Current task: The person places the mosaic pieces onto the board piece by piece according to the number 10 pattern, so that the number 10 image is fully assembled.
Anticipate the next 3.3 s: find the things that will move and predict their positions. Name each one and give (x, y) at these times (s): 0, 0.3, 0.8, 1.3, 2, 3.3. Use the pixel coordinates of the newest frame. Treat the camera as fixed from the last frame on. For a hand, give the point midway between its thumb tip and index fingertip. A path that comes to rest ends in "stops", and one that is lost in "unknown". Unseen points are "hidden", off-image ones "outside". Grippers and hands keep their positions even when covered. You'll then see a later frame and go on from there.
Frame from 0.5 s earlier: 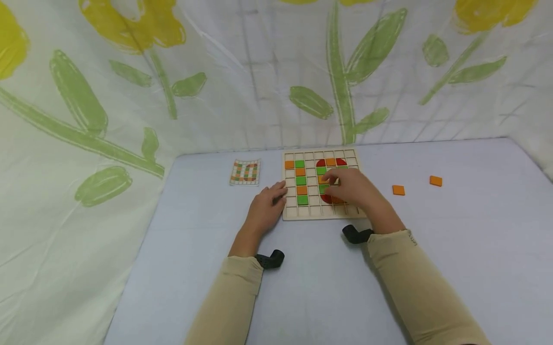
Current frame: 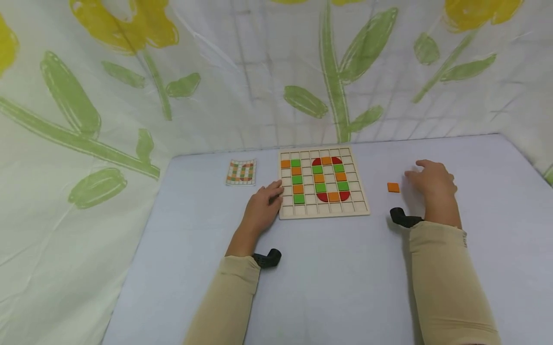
orange square mosaic tile: (412, 177) (402, 177) (387, 177) (331, 181) (309, 198) (310, 199)
right hand: (409, 169) (404, 172) (383, 175) (328, 183) (305, 200) (382, 190)

